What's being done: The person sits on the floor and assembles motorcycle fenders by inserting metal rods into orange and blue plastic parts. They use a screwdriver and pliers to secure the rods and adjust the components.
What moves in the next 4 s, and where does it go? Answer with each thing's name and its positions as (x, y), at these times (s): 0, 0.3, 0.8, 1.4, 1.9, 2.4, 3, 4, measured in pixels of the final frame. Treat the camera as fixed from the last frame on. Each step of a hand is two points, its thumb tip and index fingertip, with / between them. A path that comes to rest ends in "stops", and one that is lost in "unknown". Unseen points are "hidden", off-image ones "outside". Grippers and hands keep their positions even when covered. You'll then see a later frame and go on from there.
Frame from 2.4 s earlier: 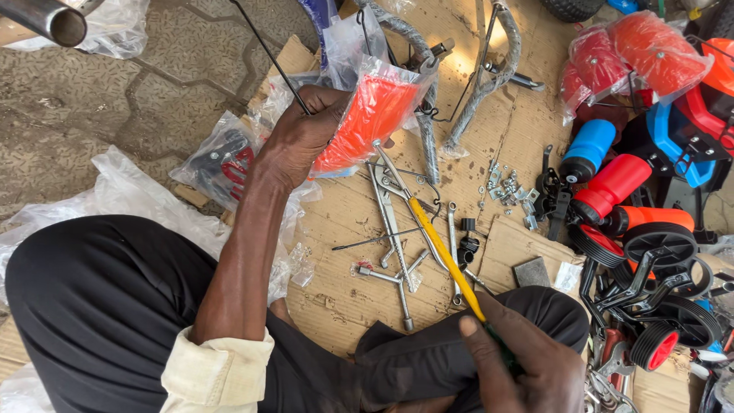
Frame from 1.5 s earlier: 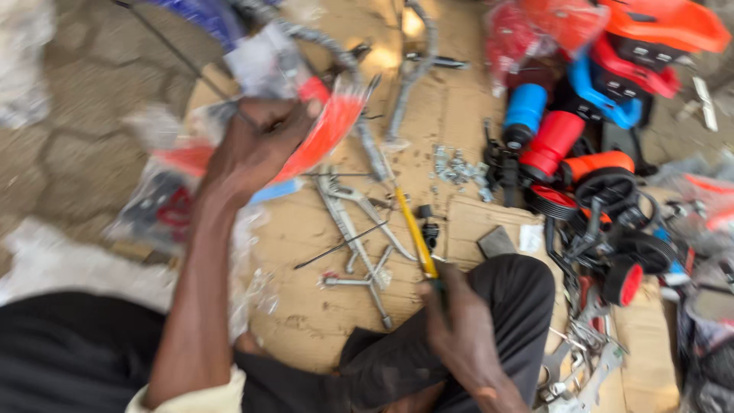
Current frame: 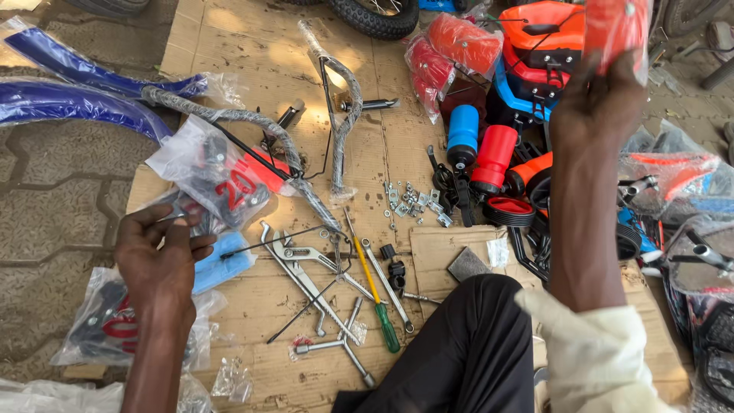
orange plastic-wrapped fender with rod: (615, 34) (519, 20) (475, 27) (477, 37) stops
clear parts bag marked 20: (213, 174) (213, 174) (213, 174) (213, 174) (202, 168) (156, 283) stops
blue plastic-wrapped fender: (75, 103) (75, 103) (75, 103) (75, 103) (75, 103) (75, 103) (221, 232) (273, 236)
left hand: (185, 221)/(172, 210) (210, 213)/(207, 202) (215, 211)/(212, 201) (155, 215)/(145, 206) (65, 231)/(68, 227) (72, 202)/(68, 194) (207, 207)/(191, 185) (174, 191)/(189, 185)
right hand: (643, 46)/(617, 40) (543, 34)/(536, 36) (488, 46)/(470, 67) (274, 189)/(273, 180) (214, 214)/(223, 169) (163, 146)/(175, 135) (322, 278)/(301, 267) (353, 245)/(350, 220)

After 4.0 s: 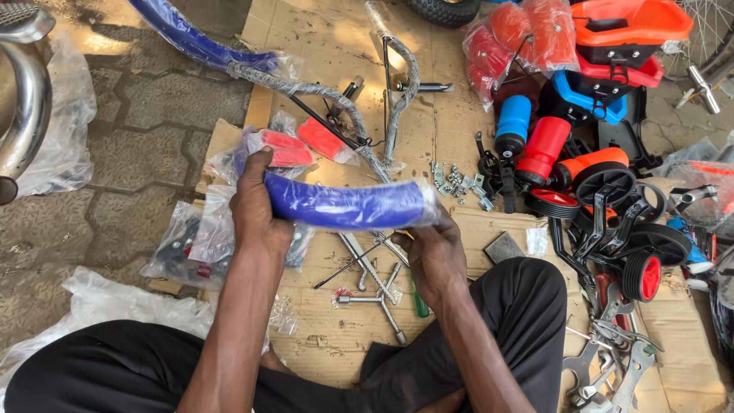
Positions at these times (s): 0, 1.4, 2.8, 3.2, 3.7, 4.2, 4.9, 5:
blue plastic-wrapped fender: (333, 206) (378, 191) (316, 243) (319, 244) (305, 240) stops
left hand: (267, 149)/(275, 148) (411, 244)/(394, 187) (357, 224)/(322, 190) (350, 217)/(331, 173) (393, 233)/(392, 218) (381, 222)/(376, 224) (374, 218)/(379, 227) (373, 220)/(381, 229)
right hand: (408, 219)/(407, 197) (372, 159)/(386, 118) (469, 192)/(465, 187) (453, 189)/(455, 186) (431, 210)/(432, 203) (389, 209)/(388, 222) (386, 223)/(376, 213) (387, 220)/(376, 214)

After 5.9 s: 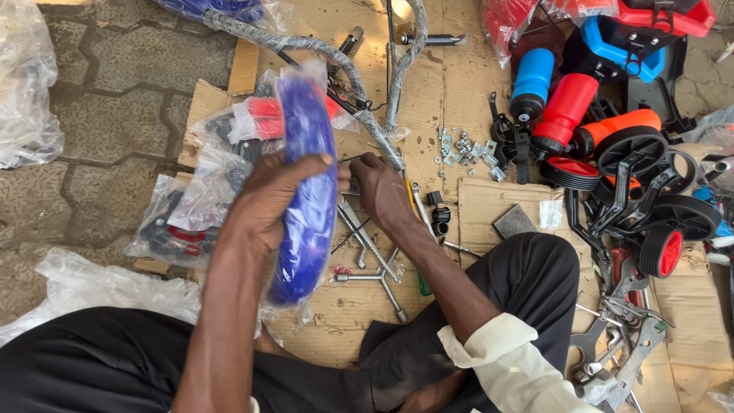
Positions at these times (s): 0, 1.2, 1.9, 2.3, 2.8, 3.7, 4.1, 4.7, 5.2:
blue plastic-wrapped fender: (310, 184) (315, 115) (329, 115) (351, 118) (347, 112) (299, 255) (312, 261) (314, 271) (312, 273)
left hand: (332, 162)/(333, 157) (354, 197)/(342, 198) (360, 199)/(348, 203) (376, 202)/(363, 208) (371, 195)/(301, 114) (319, 167)/(323, 156) (333, 180)/(331, 158) (342, 191)/(342, 171) (346, 198)/(344, 175)
right hand: (367, 177)/(354, 169) (339, 86)/(341, 75) (345, 80)/(350, 78) (360, 90)/(368, 85) (361, 81)/(361, 62) (338, 151)/(339, 138) (348, 166)/(354, 155) (349, 190)/(336, 178) (348, 197)/(337, 183)

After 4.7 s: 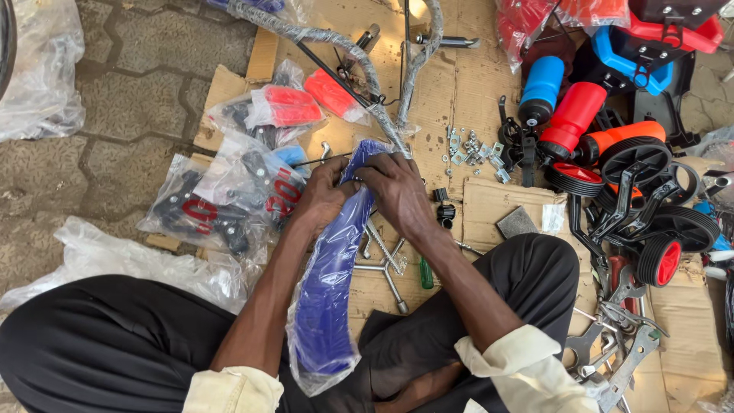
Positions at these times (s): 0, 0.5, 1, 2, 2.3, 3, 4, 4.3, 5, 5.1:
blue plastic-wrapped fender: (330, 262) (327, 264) (331, 259) (337, 267) (333, 268) (333, 264) (330, 252) (341, 242) (335, 236) (337, 237)
bent black wire fender rod: (397, 100) (397, 100) (397, 100) (397, 100) (397, 100) (402, 100) (398, 231) (389, 212) (360, 162) (360, 167)
left hand: (363, 185)/(365, 165) (366, 192)/(365, 170) (364, 190)/(366, 171) (361, 194)/(366, 170) (359, 196)/(366, 169) (362, 189)/(365, 168) (360, 183)/(366, 168) (354, 173)/(356, 159) (349, 172)/(350, 154) (348, 173)/(350, 155)
right hand: (372, 184)/(361, 171) (371, 190)/(361, 176) (374, 189)/(366, 177) (372, 182)/(369, 175) (370, 182)/(366, 175) (388, 109)/(393, 94) (391, 256)/(399, 240) (393, 253)/(374, 242) (422, 136)/(409, 142) (414, 140)/(402, 146)

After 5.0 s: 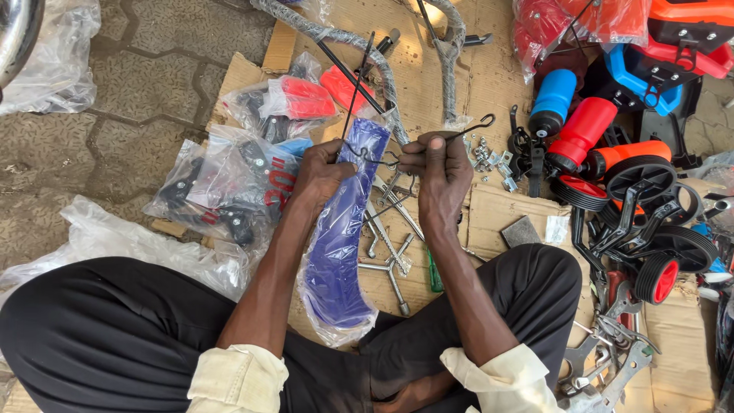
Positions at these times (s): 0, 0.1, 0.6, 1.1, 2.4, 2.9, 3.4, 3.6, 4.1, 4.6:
blue plastic-wrapped fender: (338, 232) (339, 233) (331, 225) (318, 196) (325, 241) stops
bent black wire fender rod: (369, 159) (368, 164) (364, 165) (310, 116) (359, 162) stops
small silver bolt: (365, 153) (364, 159) (360, 160) (308, 111) (357, 157) hidden hidden hidden (358, 161) hidden
left hand: (356, 169)/(358, 150) (355, 169)/(358, 151) (349, 167)/(358, 165) (300, 121)/(305, 119) (348, 159)/(358, 143) (346, 160)/(347, 139) (346, 160)/(347, 140) (345, 162)/(346, 143) (346, 161)/(348, 140) (345, 160)/(343, 137)
right hand: (437, 137)/(422, 142) (428, 141)/(415, 146) (406, 162)/(396, 163) (449, 195)/(448, 191) (371, 157)/(365, 147) (362, 165)/(354, 153) (361, 168)/(356, 156) stops

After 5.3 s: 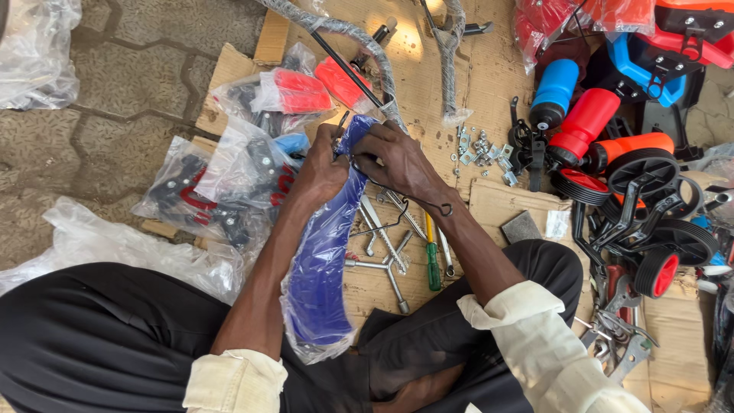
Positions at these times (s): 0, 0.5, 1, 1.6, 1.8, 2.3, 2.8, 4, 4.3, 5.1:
small steel wrench: hidden hidden hidden (413, 171) (421, 152) (359, 133) (368, 152) (371, 156) (375, 165) (386, 190)
right hand: (359, 164)/(357, 153) (355, 166)/(353, 150) (377, 150)/(373, 139) (412, 157)/(423, 147) (419, 150)/(427, 125) (357, 122)/(356, 106) (380, 142)/(396, 139) (387, 154)/(389, 158) (392, 178)/(394, 179) (369, 129)/(373, 119)

